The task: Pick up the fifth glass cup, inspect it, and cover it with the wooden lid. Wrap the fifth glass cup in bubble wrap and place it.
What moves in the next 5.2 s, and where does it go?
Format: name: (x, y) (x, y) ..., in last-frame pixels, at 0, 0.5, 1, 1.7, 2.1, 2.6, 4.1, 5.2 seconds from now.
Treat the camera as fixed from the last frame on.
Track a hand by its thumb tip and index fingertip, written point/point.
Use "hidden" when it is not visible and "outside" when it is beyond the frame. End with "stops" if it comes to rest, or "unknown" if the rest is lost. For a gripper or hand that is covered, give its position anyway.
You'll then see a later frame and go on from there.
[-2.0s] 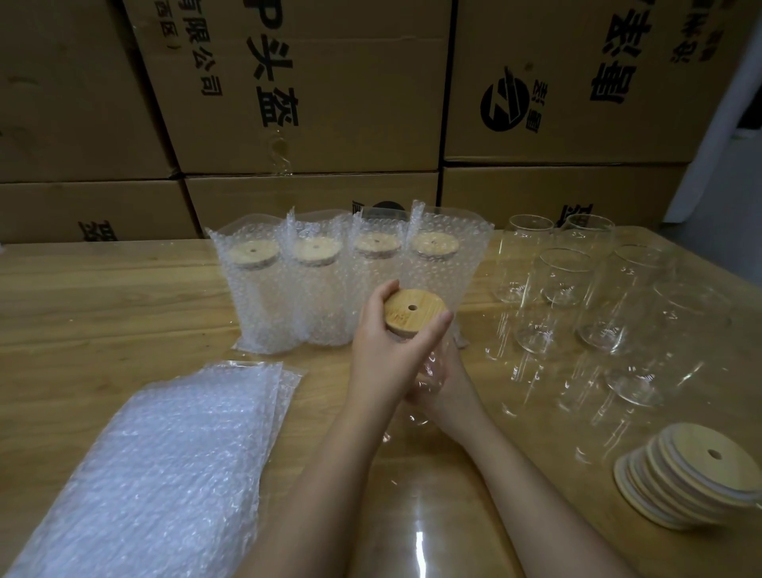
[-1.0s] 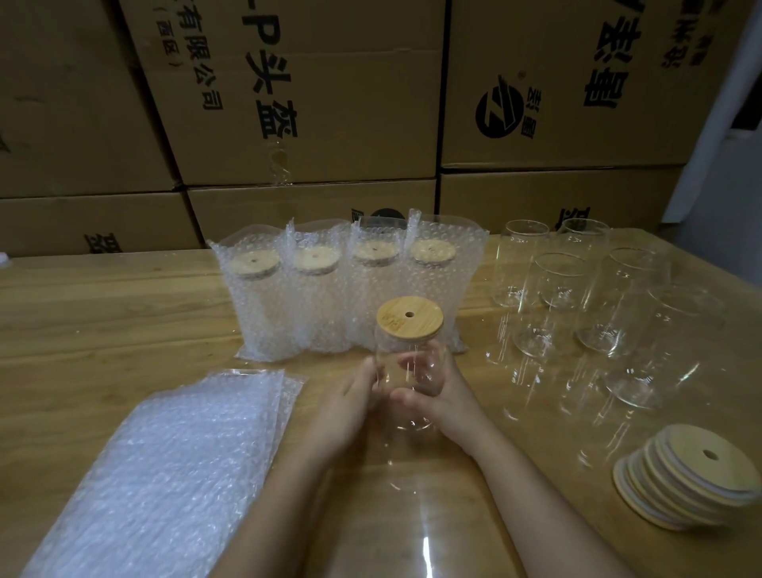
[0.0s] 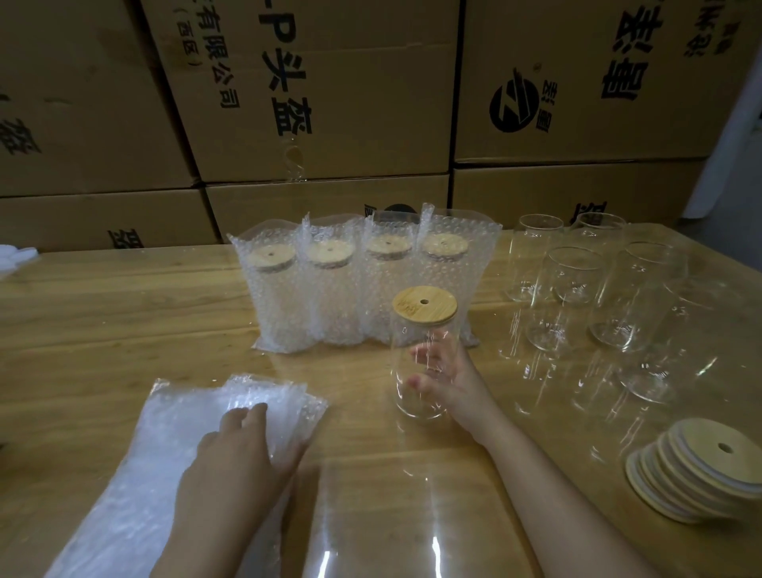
bubble wrap bag: (161, 477) (156, 450) (368, 279) (368, 214) (404, 190) (410, 200) (387, 308) (348, 265)
left hand: (302, 433)/(265, 401) (251, 394)/(259, 412) (352, 283)/(380, 276) (442, 262)/(420, 257) (469, 274)/(436, 239) (449, 269)/(442, 276) (348, 292)/(339, 300) (496, 287)/(488, 289)
right hand: (404, 384)/(422, 336) (403, 386)/(419, 334) (452, 278)/(468, 233) (445, 237)/(452, 238) (436, 227)/(464, 247) (435, 228)/(487, 267) (406, 285)/(428, 285) unknown

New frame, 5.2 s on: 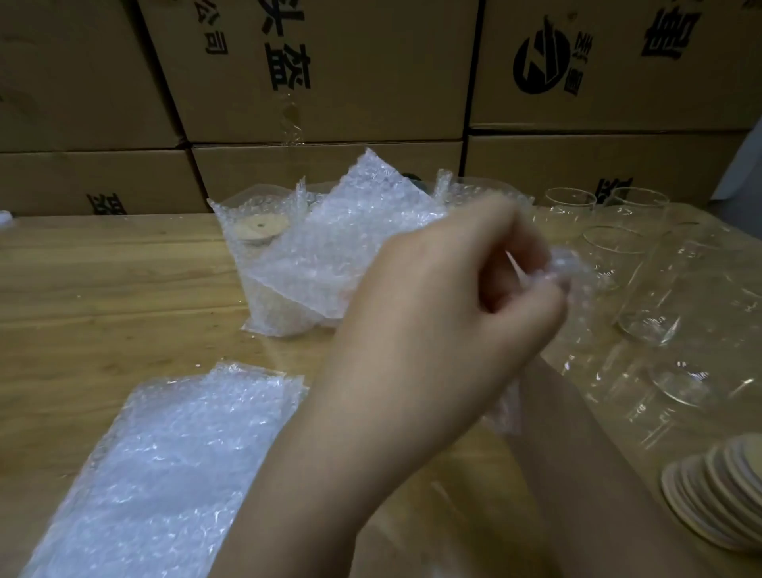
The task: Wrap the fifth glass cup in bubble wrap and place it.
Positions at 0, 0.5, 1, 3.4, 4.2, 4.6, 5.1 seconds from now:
bubble wrap bag: (357, 244) (307, 295) (432, 348) hidden hidden hidden (396, 342)
left hand: (558, 278)/(548, 281) (523, 278)/(520, 279) (406, 249)/(413, 228) unknown

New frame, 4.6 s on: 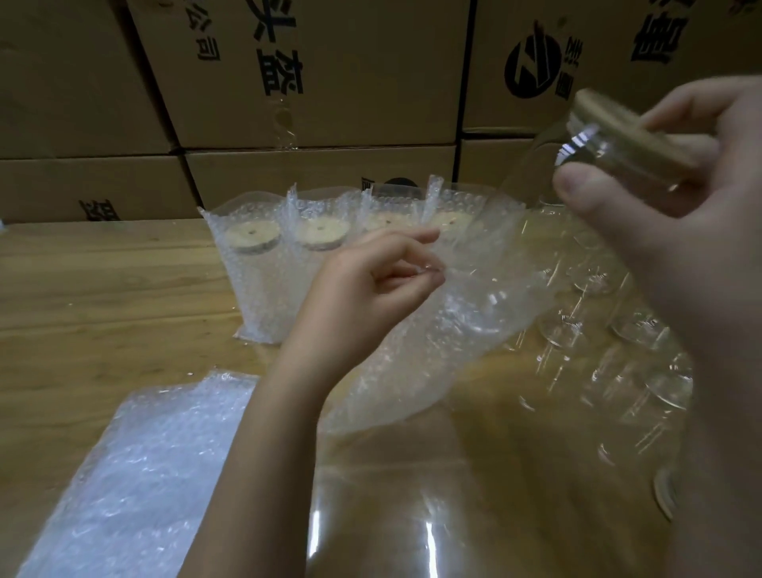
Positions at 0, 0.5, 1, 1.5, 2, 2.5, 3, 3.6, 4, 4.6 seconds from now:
clear glass cup: hidden (404, 320) (379, 360) (371, 373) (373, 373) (399, 362) (411, 359) (408, 353) stops
round wooden lid: hidden (438, 237) (395, 287) (381, 305) (381, 306) (406, 300) (411, 295) stops
bubble wrap bag: hidden (387, 350) (368, 372) (363, 385) (364, 383) (391, 342) (412, 341) (406, 331) stops

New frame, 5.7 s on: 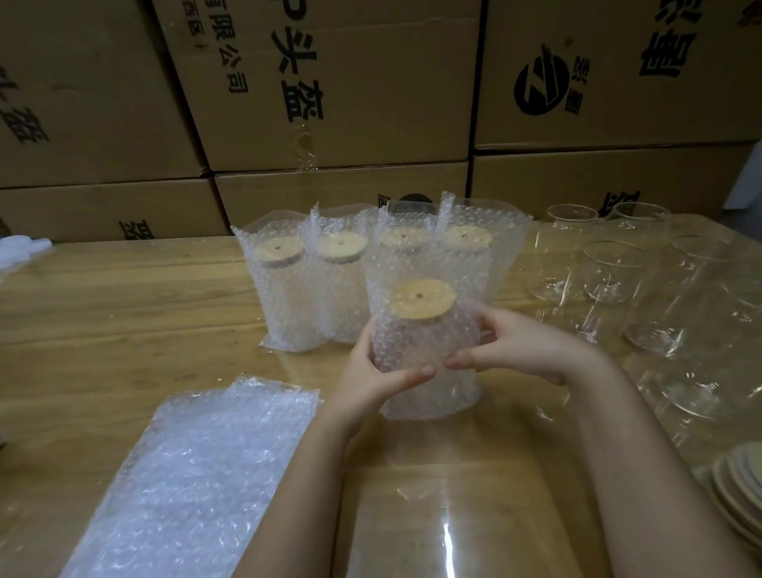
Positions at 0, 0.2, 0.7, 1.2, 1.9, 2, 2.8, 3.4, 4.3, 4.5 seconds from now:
clear glass cup: (425, 355) (424, 353) (410, 348) (289, 288) (219, 304) (227, 305) stops
round wooden lid: (421, 298) (419, 297) (397, 289) (263, 224) (203, 252) (212, 256) stops
bubble wrap bag: (425, 337) (424, 335) (407, 330) (279, 259) (212, 283) (221, 285) (228, 285) (223, 285) stops
left hand: (437, 379)/(405, 319) (435, 378)/(405, 319) (434, 365)/(393, 309) (319, 300)/(272, 260) (246, 291)/(187, 275) (253, 295)/(194, 277) (259, 301)/(207, 275) (248, 286)/(193, 263) (402, 331)/(404, 334) (446, 368)/(442, 364)
right hand: (441, 368)/(430, 308) (442, 367)/(434, 304) (450, 322)/(437, 310) (445, 338)/(436, 349) (443, 336)/(435, 347) (444, 336)/(435, 347) (443, 336)/(434, 346) (444, 335)/(434, 345) (436, 347)/(425, 364) (438, 371)/(420, 370)

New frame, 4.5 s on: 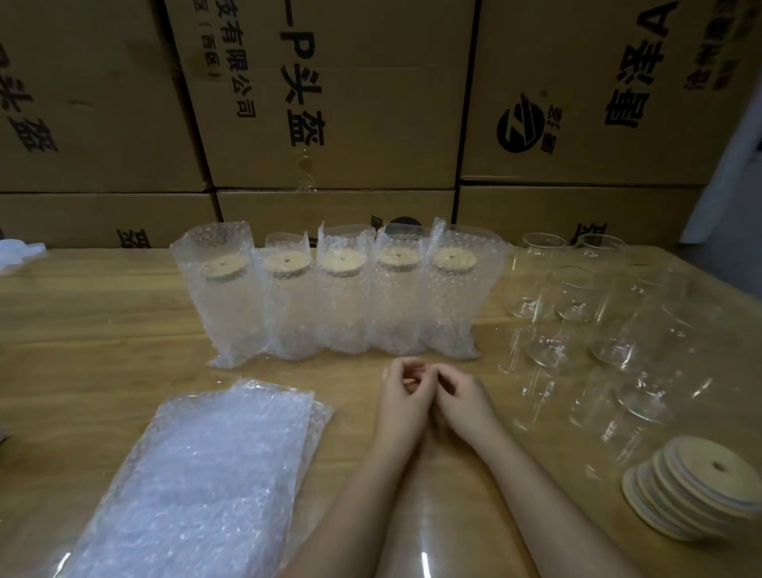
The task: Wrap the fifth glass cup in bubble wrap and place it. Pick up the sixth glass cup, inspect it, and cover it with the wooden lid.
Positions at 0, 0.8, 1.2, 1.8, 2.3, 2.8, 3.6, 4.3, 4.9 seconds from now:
clear glass cup: (563, 317) (563, 317) (562, 317) (545, 320) (452, 324) (422, 349) (405, 349) stops
left hand: (433, 373)/(429, 370) (428, 383)/(429, 375) (422, 377)/(423, 371) (421, 377)/(421, 370) (388, 344)/(414, 347) (371, 339)/(390, 342) (356, 338)/(352, 338) (375, 343)/(357, 327) (359, 341)/(359, 333)
right hand: (425, 377)/(409, 375) (530, 342)/(597, 340) (528, 340)/(597, 332) (513, 348)/(576, 331) (402, 380)/(444, 327) (402, 385)/(433, 335) (423, 363)/(446, 324) (441, 357)/(453, 319) (453, 362)/(451, 319)

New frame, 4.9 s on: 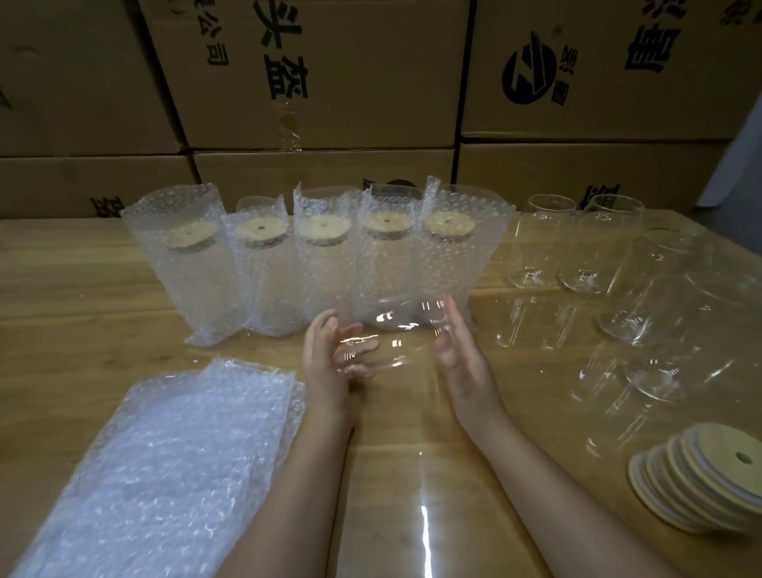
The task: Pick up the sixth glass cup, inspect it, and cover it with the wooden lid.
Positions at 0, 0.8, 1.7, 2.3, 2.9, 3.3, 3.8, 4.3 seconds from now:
clear glass cup: (391, 334) (404, 344) (377, 313) (405, 353) (414, 348) (413, 342) (408, 350) (410, 336)
left hand: (340, 318)/(342, 308) (367, 323)/(360, 307) (320, 316)/(323, 311) (376, 331)/(370, 311) (364, 317)/(355, 299) (357, 320)/(348, 294) (344, 314)/(368, 319) (340, 314)/(353, 305)
right hand: (443, 343)/(443, 292) (471, 313)/(442, 330) (433, 338)/(432, 296) (459, 324)/(441, 315) (431, 342)/(451, 314) (435, 343)/(456, 313) (430, 347)/(449, 311) (405, 357)/(452, 308)

